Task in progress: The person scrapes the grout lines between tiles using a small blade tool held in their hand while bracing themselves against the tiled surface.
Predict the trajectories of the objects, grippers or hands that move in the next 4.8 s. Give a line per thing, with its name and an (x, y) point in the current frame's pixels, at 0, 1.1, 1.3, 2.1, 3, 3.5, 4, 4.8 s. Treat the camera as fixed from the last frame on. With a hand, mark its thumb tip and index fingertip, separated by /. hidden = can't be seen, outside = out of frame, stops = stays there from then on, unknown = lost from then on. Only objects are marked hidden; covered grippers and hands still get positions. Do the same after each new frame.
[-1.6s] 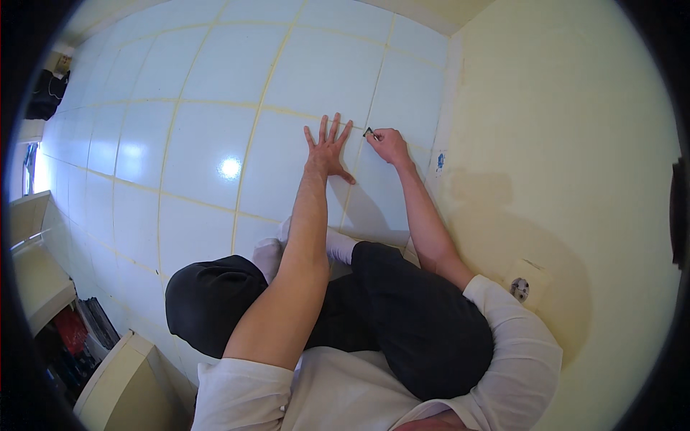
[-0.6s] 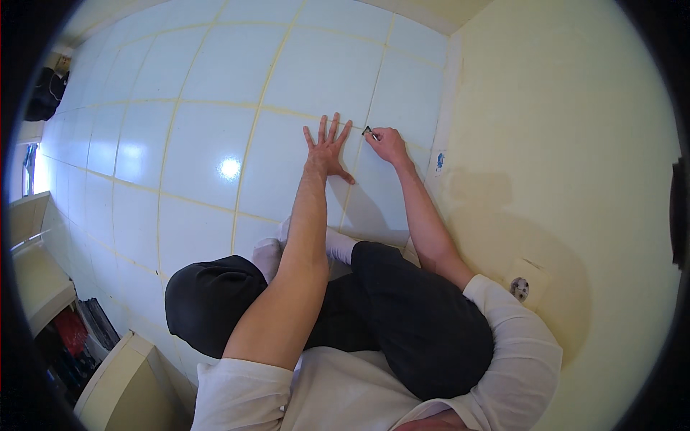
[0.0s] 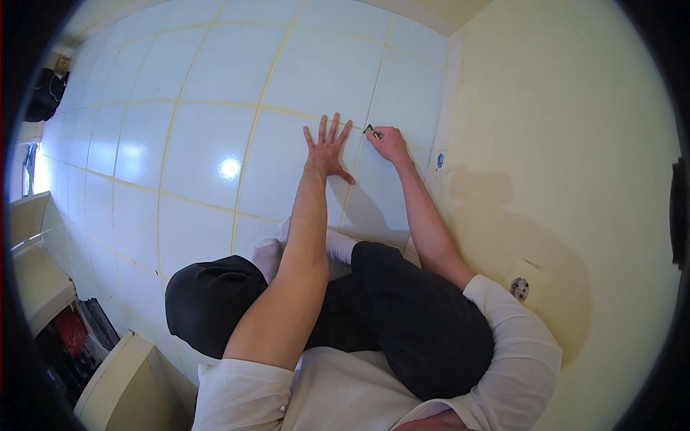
small black-handled blade scraper: (374, 134) (372, 135) (371, 134) (367, 152) (368, 153) (376, 148) (370, 138) (369, 136)

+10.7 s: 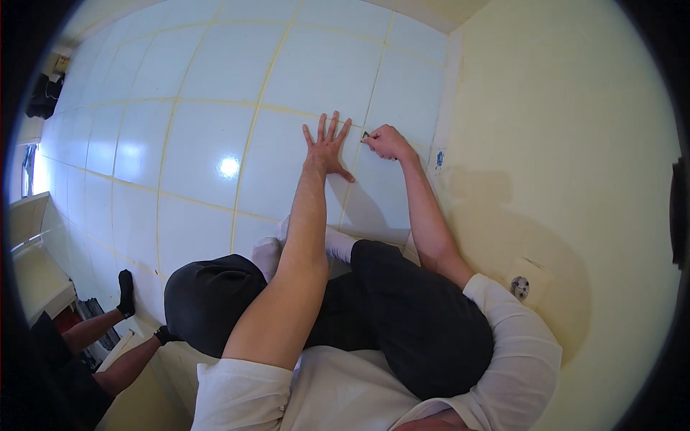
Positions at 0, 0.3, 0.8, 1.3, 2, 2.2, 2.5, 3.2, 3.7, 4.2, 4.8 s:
small black-handled blade scraper: (372, 140) (381, 138) (378, 139) (377, 139) (384, 142) (377, 139) (389, 143) (375, 141) (376, 139) (375, 140) (378, 144)
left hand: (349, 184)/(351, 119) (368, 165)/(357, 121) (354, 140)/(345, 113) (362, 139)/(346, 110) (365, 136)/(347, 110) (360, 132)/(345, 107) (363, 134)/(349, 110) (363, 169)/(346, 110) stops

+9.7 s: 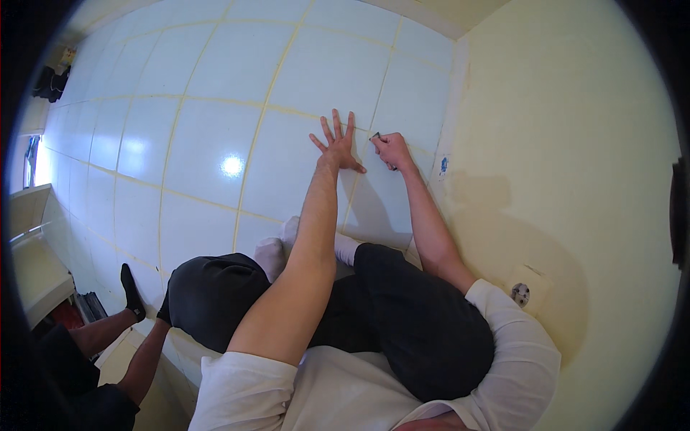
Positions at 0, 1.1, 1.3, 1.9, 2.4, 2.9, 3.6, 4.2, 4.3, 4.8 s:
right hand: (371, 140)/(379, 154) (371, 138)/(377, 152) (372, 137)/(377, 152) (375, 125)/(376, 140) (371, 122)/(372, 137) (377, 131)/(379, 146) (374, 135)/(381, 151) stops

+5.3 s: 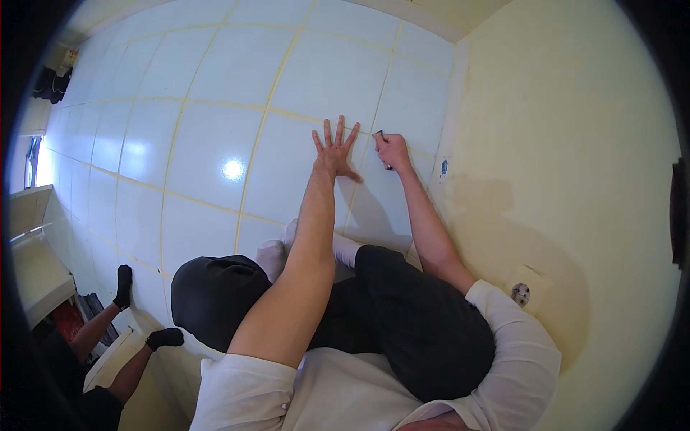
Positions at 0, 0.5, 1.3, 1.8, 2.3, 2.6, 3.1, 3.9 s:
left hand: (356, 184)/(355, 124) (373, 140)/(349, 111) (369, 136)/(351, 111) (338, 188)/(343, 122) stops

